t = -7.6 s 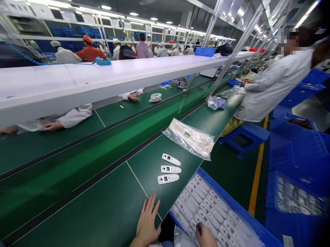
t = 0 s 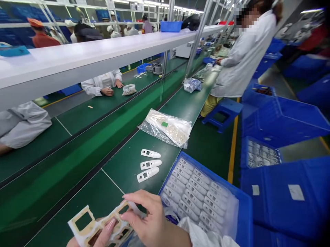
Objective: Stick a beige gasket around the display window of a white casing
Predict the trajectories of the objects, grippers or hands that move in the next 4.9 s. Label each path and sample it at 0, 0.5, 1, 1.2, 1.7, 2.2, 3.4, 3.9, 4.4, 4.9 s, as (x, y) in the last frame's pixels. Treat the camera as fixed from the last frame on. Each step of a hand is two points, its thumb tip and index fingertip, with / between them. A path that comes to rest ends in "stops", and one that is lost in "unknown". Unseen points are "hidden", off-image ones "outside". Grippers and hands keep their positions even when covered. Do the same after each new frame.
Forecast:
backing sheet of beige gaskets: (106, 226) outside outside outside outside outside (102, 236) (104, 235) (102, 234) (89, 240)
right hand: (122, 220)/(122, 198) outside/(121, 244) outside outside outside (132, 219)/(116, 222) (127, 205)/(114, 209) (124, 207)/(115, 207) (115, 217)/(116, 200) (112, 214)/(103, 216)

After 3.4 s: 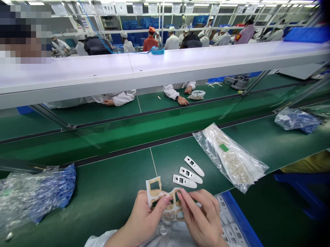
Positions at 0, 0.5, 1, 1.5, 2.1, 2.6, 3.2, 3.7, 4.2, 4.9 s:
white casing with display window: (184, 181) (184, 181) (184, 181) (184, 181) (184, 181) (184, 181) (184, 181) (184, 181) (176, 187) (169, 182)
backing sheet of beige gaskets: (166, 201) (165, 201) (163, 198) (159, 195) (157, 196) (160, 195) (159, 193) (153, 187) (150, 180) (150, 180)
beige gasket: hidden hidden hidden hidden hidden (172, 190) (170, 197) (187, 180) (181, 195) (183, 175)
left hand: (169, 198)/(173, 207) (166, 196)/(166, 205) (157, 191)/(164, 198) (158, 190)/(165, 196) (158, 188)/(165, 195) (160, 188)/(165, 195) (159, 181)/(162, 188) (145, 171)/(143, 173) (171, 185)/(169, 181) (165, 168)/(165, 174)
right hand: (184, 195)/(183, 191) (178, 194)/(176, 189) (170, 195)/(174, 183) (174, 192)/(173, 189) (175, 193)/(171, 188) (177, 188)/(175, 182) (179, 201)/(171, 204) (189, 176)/(191, 179) (181, 188)/(184, 192) (185, 171)/(184, 173)

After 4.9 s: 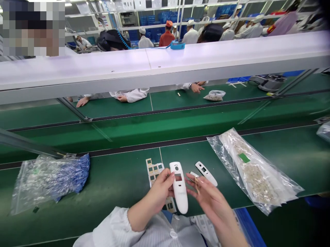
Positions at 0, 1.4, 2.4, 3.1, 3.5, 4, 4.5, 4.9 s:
white casing with display window: (179, 187) (170, 218) (170, 218) (172, 222) stops
beige gasket: (196, 184) (176, 207) (176, 208) (177, 211) stops
left hand: (176, 173)/(175, 179) (168, 190)/(167, 201) (167, 189)/(166, 202) (168, 193)/(168, 206) (168, 196)/(167, 210) stops
right hand: (199, 179)/(197, 181) (184, 195)/(191, 206) (184, 196)/(191, 209) (183, 198)/(191, 211) (185, 203)/(192, 214) (187, 208)/(194, 213) (184, 202)/(192, 215) (185, 202)/(191, 214)

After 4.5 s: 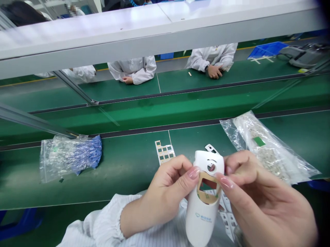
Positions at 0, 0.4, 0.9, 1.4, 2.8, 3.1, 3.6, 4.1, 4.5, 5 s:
white casing with display window: (204, 200) (205, 198) (206, 199) (206, 201) (201, 196) (201, 195) (200, 193) (197, 184) (198, 182) (183, 160)
beige gasket: (208, 188) (209, 187) (209, 188) (209, 190) (204, 187) (205, 186) (201, 184) (197, 176) (198, 171) (182, 154)
left hand: (196, 170)/(192, 184) (196, 171)/(191, 183) (213, 198)/(202, 185) (216, 201)/(203, 189) (201, 173)/(192, 183) (200, 174)/(191, 182) (194, 170)/(187, 182) (189, 160)/(182, 176) (192, 155)/(186, 168) (181, 150)/(180, 154)
right hand: (217, 178)/(228, 190) (218, 177)/(228, 189) (219, 180)/(230, 192) (218, 184)/(229, 195) (210, 181)/(207, 168) (213, 177)/(209, 173) (204, 173)/(200, 167) (189, 177)/(187, 168) (194, 164)/(188, 167) (183, 156)/(180, 160)

